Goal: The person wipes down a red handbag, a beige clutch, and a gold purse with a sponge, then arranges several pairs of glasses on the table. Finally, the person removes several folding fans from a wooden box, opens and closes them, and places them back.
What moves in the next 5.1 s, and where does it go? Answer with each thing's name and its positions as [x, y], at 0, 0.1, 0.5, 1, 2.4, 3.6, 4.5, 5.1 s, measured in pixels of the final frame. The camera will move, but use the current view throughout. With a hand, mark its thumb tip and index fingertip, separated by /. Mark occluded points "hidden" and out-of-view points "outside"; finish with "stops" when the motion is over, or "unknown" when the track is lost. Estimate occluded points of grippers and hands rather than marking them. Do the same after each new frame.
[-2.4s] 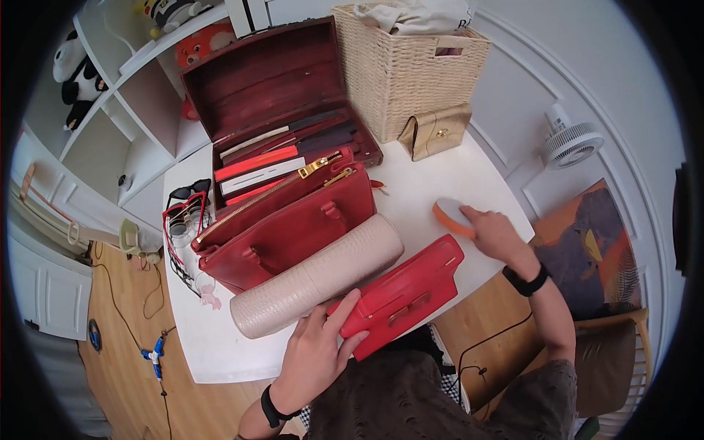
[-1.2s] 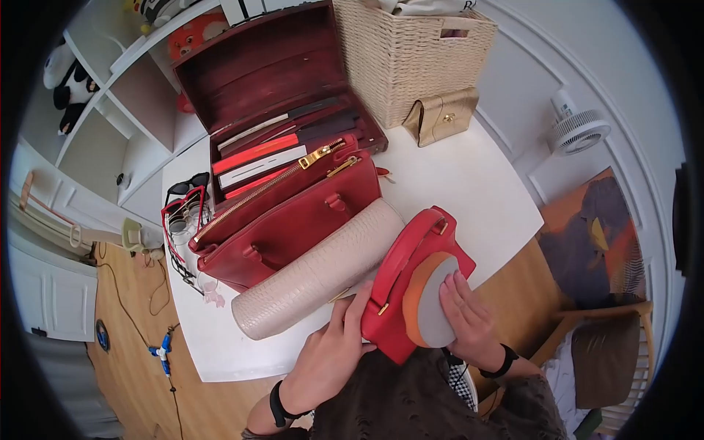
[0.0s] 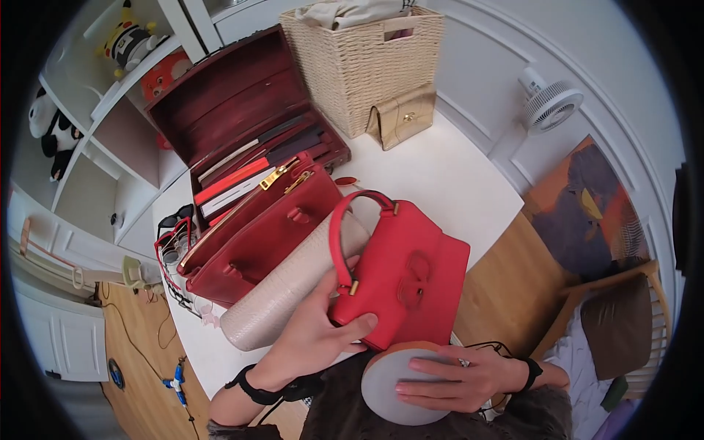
small bright red flap handbag: [405, 280] [413, 276] [412, 276] [411, 251] [391, 308] [371, 292] stops
round orange and gray sponge: [407, 384] [428, 381] [498, 245] [495, 246] [440, 240] [424, 222] stops
left hand: [380, 317]/[359, 264] [382, 316]/[360, 260] [380, 321]/[351, 257] [371, 304]/[329, 246] [329, 352]/[349, 332] [334, 332]/[325, 306] [342, 340]/[346, 323] [340, 343]/[353, 328]
right hand: [431, 392]/[410, 392] [447, 392]/[430, 387] [502, 264]/[495, 250] [489, 275]/[483, 256] [464, 266]/[448, 242] [469, 242]/[455, 213] [396, 309]/[386, 291] [404, 324]/[391, 302]

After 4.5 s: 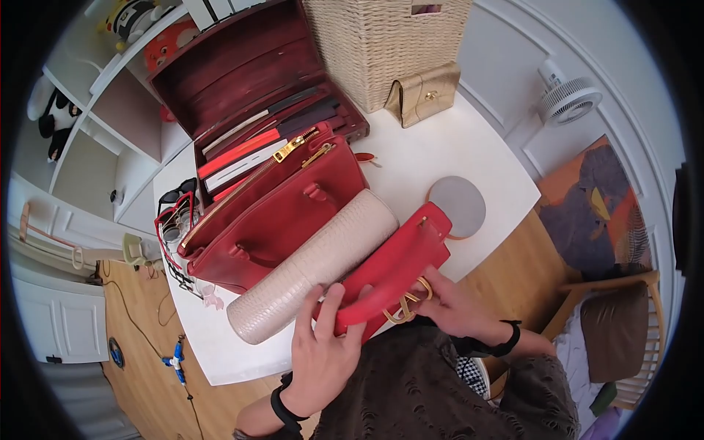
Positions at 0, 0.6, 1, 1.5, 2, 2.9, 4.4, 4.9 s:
small bright red flap handbag: [394, 273] [395, 276] [392, 281] [398, 270] [381, 280] [378, 282] [381, 277] [384, 280]
round orange and gray sponge: [456, 207] [456, 207] [456, 207] [456, 207] [456, 207] [456, 207] [491, 227] [468, 210]
left hand: [356, 329]/[364, 312] [356, 334]/[371, 318] [357, 332]/[363, 326] [341, 341]/[320, 329] [305, 330]/[289, 317] [374, 359]/[346, 317] [352, 349]/[346, 305] [359, 342]/[351, 313]
right hand: [414, 297]/[405, 278] [422, 314]/[409, 290] [418, 318]/[405, 285] [413, 315]/[412, 271] [428, 306]/[416, 305] [432, 297]/[435, 282] [510, 261]/[499, 240] [474, 239]/[471, 217]

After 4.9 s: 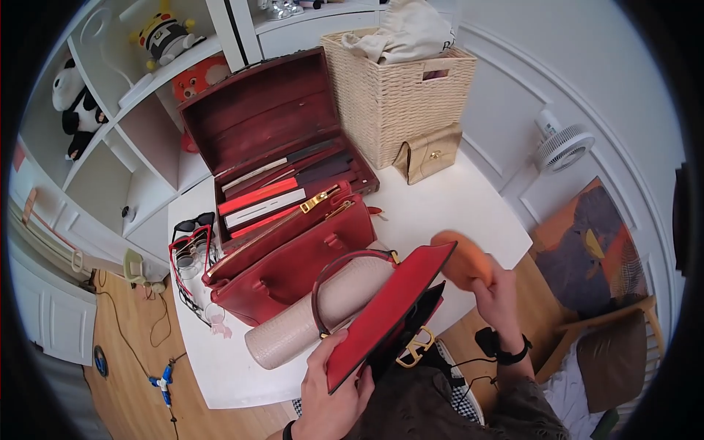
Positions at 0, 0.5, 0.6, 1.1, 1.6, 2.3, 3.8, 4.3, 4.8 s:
small bright red flap handbag: [391, 317] [396, 320] [402, 321] [395, 327] [394, 332] [387, 323] [393, 328] [399, 328] [405, 321]
round orange and gray sponge: [463, 260] [472, 267] [479, 271] [455, 382] [379, 429] [441, 250] [451, 254] stops
left hand: [366, 370]/[363, 342] [370, 367]/[357, 338] [376, 371]/[361, 339] [352, 388]/[357, 381] [348, 400]/[353, 372] [363, 396]/[347, 396] [370, 362]/[346, 338] [375, 367]/[344, 337] [376, 368]/[355, 335]
right hand: [468, 285]/[465, 265] [481, 290]/[474, 267] [479, 299]/[474, 274] [461, 377]/[456, 376] [394, 412]/[379, 409] [456, 294]/[446, 256] [415, 317]/[410, 293] [419, 314]/[416, 276] [437, 332]/[452, 270]

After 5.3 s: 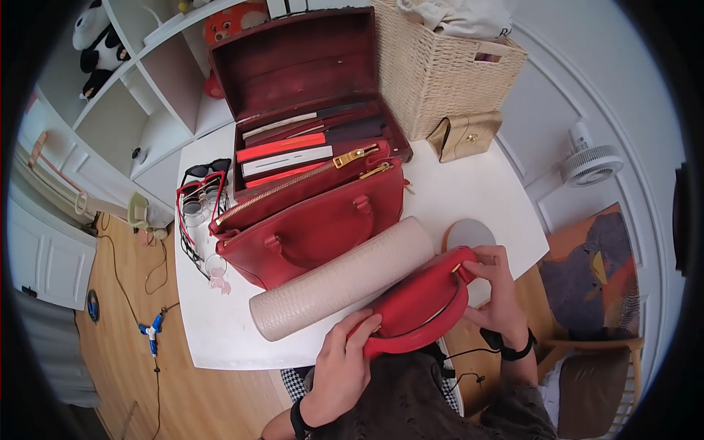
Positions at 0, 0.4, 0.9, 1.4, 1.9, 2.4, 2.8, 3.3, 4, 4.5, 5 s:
small bright red flap handbag: [418, 304] [415, 303] [428, 305] [404, 307] [354, 318] stops
round orange and gray sponge: [469, 239] [469, 239] [469, 239] [469, 239] [469, 239] [469, 239] [469, 239] [468, 239] [519, 282] [523, 227] [529, 216]
gold snakeskin purse: [465, 136] [465, 136] [467, 142] [527, 196] [461, 313] [449, 318] [455, 338] [447, 309] [476, 276] [481, 246] [502, 236]
left hand: [367, 351]/[372, 314] [377, 349]/[353, 313] [393, 340]/[367, 317] [362, 342]/[341, 320] [307, 336]/[289, 318] [328, 355]/[285, 359] [421, 387]/[411, 345] [436, 341]/[412, 305] [477, 296]/[461, 278] [481, 263]/[467, 259] [498, 260]/[476, 248]
right hand: [444, 314]/[464, 256] [514, 209]/[516, 163] [484, 144]/[480, 122] [548, 205]/[557, 192] [495, 312]/[491, 309] [477, 321]/[471, 311] [486, 338]/[487, 310] [488, 273]/[479, 237] [533, 300]/[515, 276] [540, 254]/[527, 224] [539, 253]/[538, 207]

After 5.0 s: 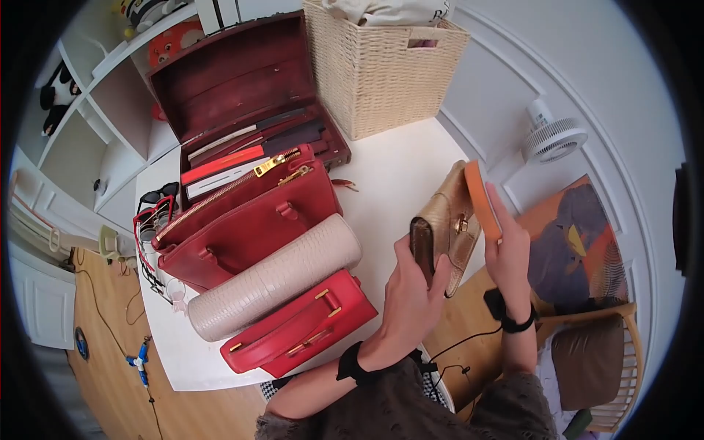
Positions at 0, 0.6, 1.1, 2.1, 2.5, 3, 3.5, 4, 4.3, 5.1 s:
round orange and gray sponge: [483, 201] [455, 270] [493, 255] [454, 221] [446, 204] [479, 230] [508, 226] [521, 247] [446, 268] [436, 247]
gold snakeskin purse: [447, 229] [432, 204] [407, 182] [418, 241] [426, 242] [443, 243] [463, 234] [465, 223] [442, 207] [446, 238]
left hand: [443, 255]/[417, 245] [414, 220]/[437, 221] [417, 216]/[395, 209] [430, 293]/[435, 279] [445, 280]/[454, 263] [432, 249]/[438, 221] [441, 247]/[428, 245] [430, 239]/[406, 242] [434, 249]/[397, 242] [438, 271]/[405, 243]
right hand: [497, 241]/[486, 192] [467, 278]/[466, 252] [497, 276]/[491, 254] [478, 236]/[460, 210] [478, 211]/[458, 189] [500, 244]/[488, 222] [503, 253]/[506, 237] [497, 269]/[504, 254] [464, 265]/[459, 242] [463, 253]/[469, 249]

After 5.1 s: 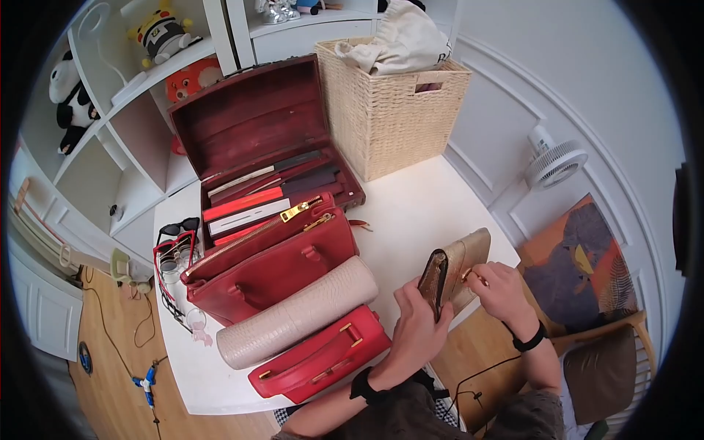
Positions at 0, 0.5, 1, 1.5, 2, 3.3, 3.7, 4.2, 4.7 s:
round orange and gray sponge: [446, 281] [437, 266] [437, 266] [437, 266] [487, 227] [508, 215] [512, 216] [519, 212] [513, 229]
gold snakeskin purse: [454, 273] [459, 271] [477, 271] [450, 268] [424, 262] [434, 262] [437, 264] [447, 267] [441, 258]
left hand: [447, 303]/[418, 279] [451, 316]/[425, 295] [435, 324]/[457, 292] [438, 334]/[429, 283] [425, 332]/[421, 285] [414, 326]/[402, 279] [414, 328]/[407, 278] [420, 326]/[418, 279] [432, 325]/[401, 273]
right hand: [470, 285]/[476, 281] [472, 287]/[475, 265] [497, 268]/[496, 270] [486, 287]/[490, 249] [495, 248]/[495, 236] [512, 244]/[504, 212] [517, 241]/[511, 212] [523, 241]/[519, 210] [515, 249]/[505, 225]

